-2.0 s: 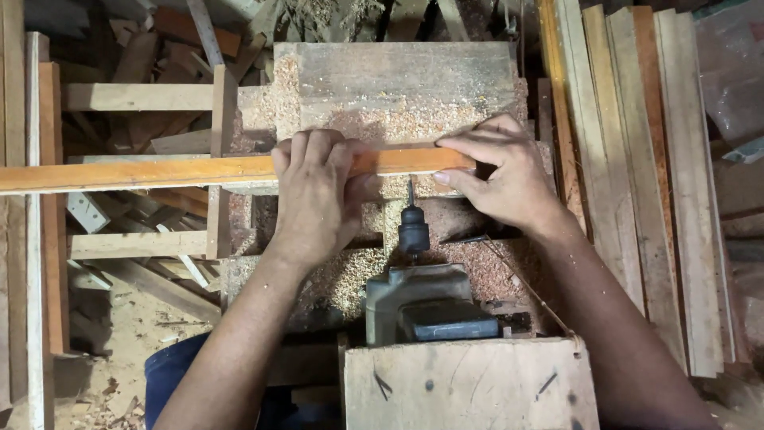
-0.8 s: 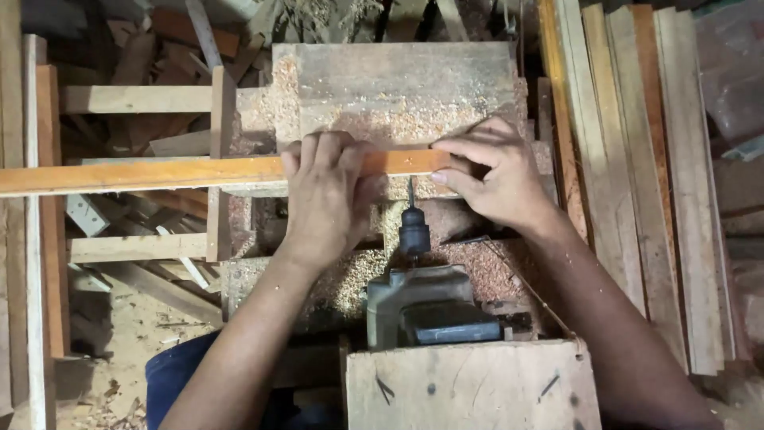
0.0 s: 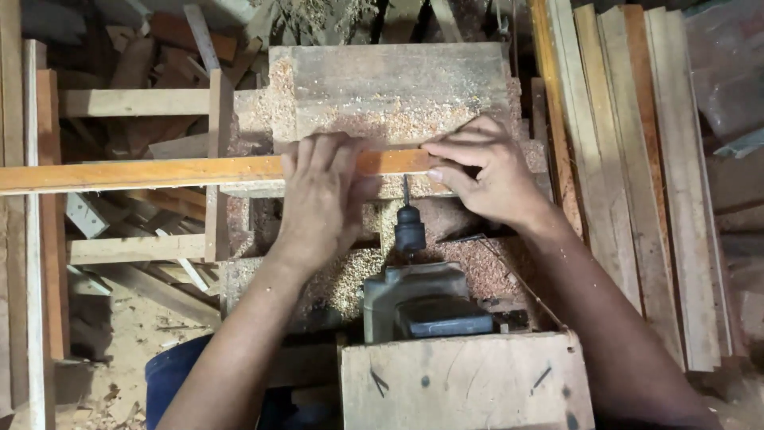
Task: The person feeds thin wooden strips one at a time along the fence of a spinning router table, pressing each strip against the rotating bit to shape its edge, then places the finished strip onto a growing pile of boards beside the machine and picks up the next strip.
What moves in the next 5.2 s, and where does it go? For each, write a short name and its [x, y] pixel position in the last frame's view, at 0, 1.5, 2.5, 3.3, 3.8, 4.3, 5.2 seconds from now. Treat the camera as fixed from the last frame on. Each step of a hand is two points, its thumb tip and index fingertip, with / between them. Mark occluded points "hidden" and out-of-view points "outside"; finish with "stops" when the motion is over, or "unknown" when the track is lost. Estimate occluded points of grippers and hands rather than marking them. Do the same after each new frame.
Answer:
orange-faced wooden strip: [215, 171] [211, 180] [723, 153] hidden hidden hidden hidden
bunch of pale and reddish strips: [33, 217] [33, 217] [33, 217] [33, 217] outside outside outside
left hand: [366, 191]/[366, 161] [279, 185]/[270, 157] [707, 274]/[717, 220] [130, 264]/[89, 248] [22, 277]/outside [100, 260]/[22, 254] outside
right hand: [434, 173]/[426, 149] [457, 160]/[452, 130] [714, 264]/[736, 258] [230, 238]/[181, 191] outside [27, 234]/[36, 213] outside

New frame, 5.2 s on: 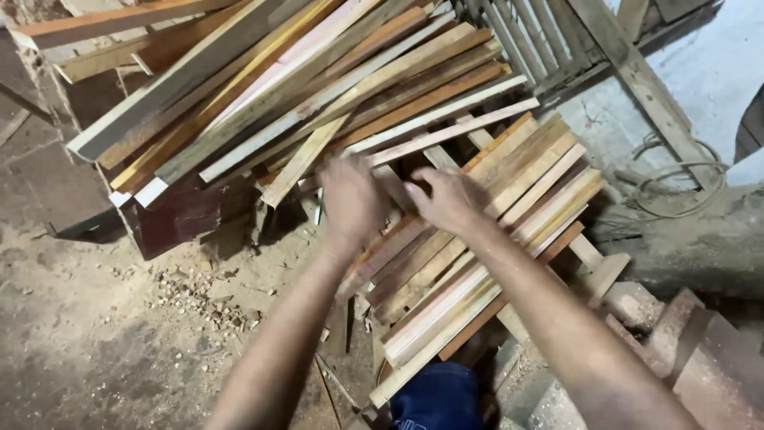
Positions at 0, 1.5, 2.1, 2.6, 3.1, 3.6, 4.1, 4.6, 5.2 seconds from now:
yellow wooden strip: [245, 78] [389, 154] [427, 224] [427, 224] [450, 240] [445, 214] [457, 250] [668, 340] outside
bunch of tan and orange strips: [442, 215] [473, 208] hidden hidden hidden hidden hidden hidden hidden
bunch of pink and greenish strips: [281, 84] [407, 170] [451, 236] [451, 236] [444, 251] [458, 230] [446, 218] stops
bunch of cream wooden strips: [424, 129] hidden [416, 131] [412, 127] [422, 180] [421, 169] stops
left hand: [373, 179]/[367, 170] [409, 190]/[389, 187] [359, 158]/[320, 144] [390, 185]/[354, 167] [410, 215]/[410, 180] [430, 252]/[416, 216] [463, 269]/[452, 250] [580, 315]/[585, 282] [686, 399]/[691, 384]
right hand: [410, 190]/[415, 181] [397, 161]/[403, 187] [424, 164]/[446, 159] [381, 136]/[384, 166] [483, 191]/[535, 193] [472, 176]/[490, 163] [478, 257]/[478, 271] [668, 356]/[658, 335] outside

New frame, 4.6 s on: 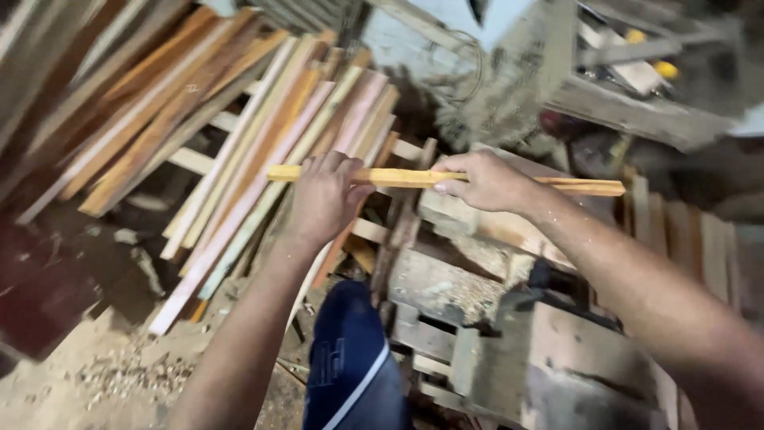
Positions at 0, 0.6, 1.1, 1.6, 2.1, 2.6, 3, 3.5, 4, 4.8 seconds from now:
yellow wooden strip: [444, 180] [610, 249] [653, 268] [655, 273] [653, 277] [645, 273] [644, 273] [635, 269] [640, 274] [628, 270]
left hand: [371, 192]/[360, 166] [489, 217]/[488, 204] [527, 236]/[531, 228] [538, 241]/[543, 233] [538, 244]/[544, 237] [525, 239]/[526, 231] [524, 239]/[527, 233] [504, 235]/[509, 225] [515, 234]/[524, 229] [518, 238]/[518, 224]
right hand: [438, 189]/[429, 179] [593, 242]/[594, 233] [562, 252]/[577, 234] [566, 251]/[581, 242] [566, 255]/[581, 244] [559, 247]/[568, 238] [559, 249]/[568, 238] [574, 256]/[587, 244] [574, 258]/[586, 247] [560, 250]/[573, 241]

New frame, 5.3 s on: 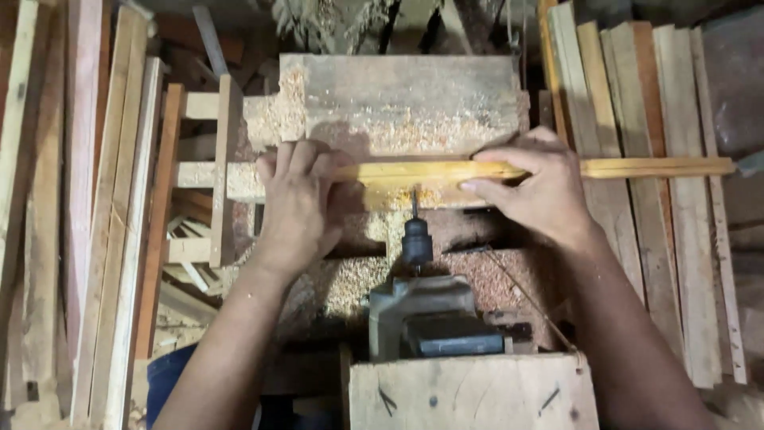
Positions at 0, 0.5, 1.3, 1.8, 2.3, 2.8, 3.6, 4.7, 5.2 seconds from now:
yellow wooden strip: [519, 170] [517, 179] [497, 177] [483, 170] [474, 178] [455, 175] [440, 165] [408, 176] [407, 183]
left hand: [350, 194]/[342, 173] [349, 196]/[342, 182] [381, 194]/[370, 175] [364, 192]/[351, 172] [360, 196]/[350, 176] [380, 193]/[372, 169] [360, 186]/[355, 164] [378, 191]/[369, 167] [379, 195]/[371, 177]
right hand: [469, 185]/[480, 161] [463, 188]/[474, 167] [441, 188]/[455, 166] [462, 186]/[474, 161] [454, 190]/[469, 166] [442, 185]/[453, 167] [453, 182]/[464, 155] [436, 187]/[451, 164] [436, 195]/[450, 172]

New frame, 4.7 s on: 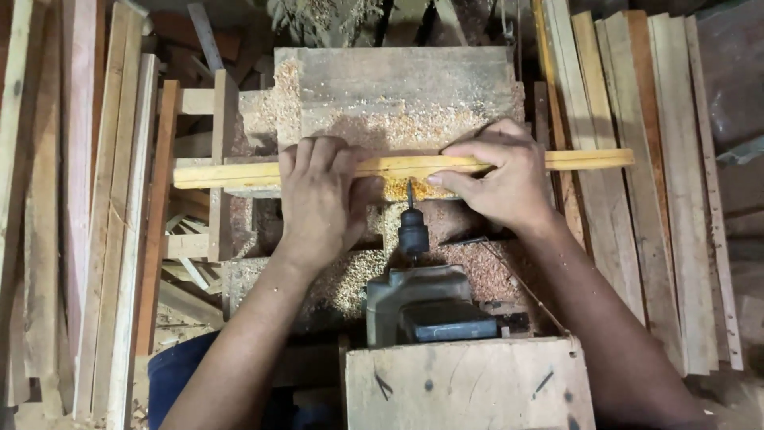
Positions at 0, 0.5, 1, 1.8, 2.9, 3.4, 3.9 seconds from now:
yellow wooden strip: [403, 167] [402, 175] [382, 168] [361, 170] [332, 174] [313, 167] [309, 180]
left hand: [374, 183]/[365, 159] [375, 187]/[366, 168] [350, 187]/[338, 169] [374, 185]/[363, 162] [345, 187]/[339, 170] [377, 177]/[371, 155] [371, 185]/[367, 171]
right hand: [431, 178]/[446, 155] [432, 186]/[445, 162] [456, 178]/[468, 154] [432, 179]/[446, 156] [449, 180]/[462, 155] [433, 174]/[444, 154] [429, 188]/[443, 163]

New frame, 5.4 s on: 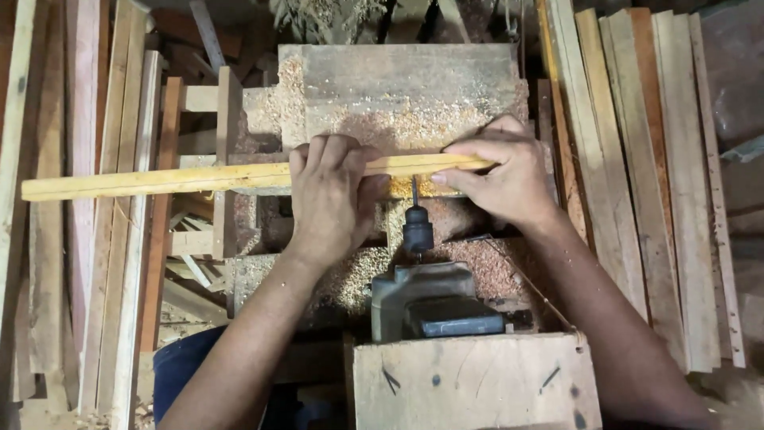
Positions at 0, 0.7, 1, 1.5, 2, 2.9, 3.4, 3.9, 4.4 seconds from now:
yellow wooden strip: [272, 174] [252, 171] [245, 176] [224, 171] [224, 175] [217, 176] [209, 171] [213, 177] [207, 171]
left hand: [380, 179]/[375, 160] [383, 180]/[374, 160] [379, 185]/[373, 165] [380, 180]/[375, 157] [379, 183]/[376, 163] [384, 186]/[380, 165] [383, 181]/[378, 158] [384, 179]/[381, 164] [339, 176]/[327, 144]
right hand: [438, 176]/[449, 151] [441, 173]/[450, 151] [444, 175]/[452, 154] [442, 170]/[446, 151] [445, 177]/[450, 157] [434, 180]/[438, 159] [436, 173]/[432, 153] [437, 178]/[433, 160] [449, 157]/[448, 140]

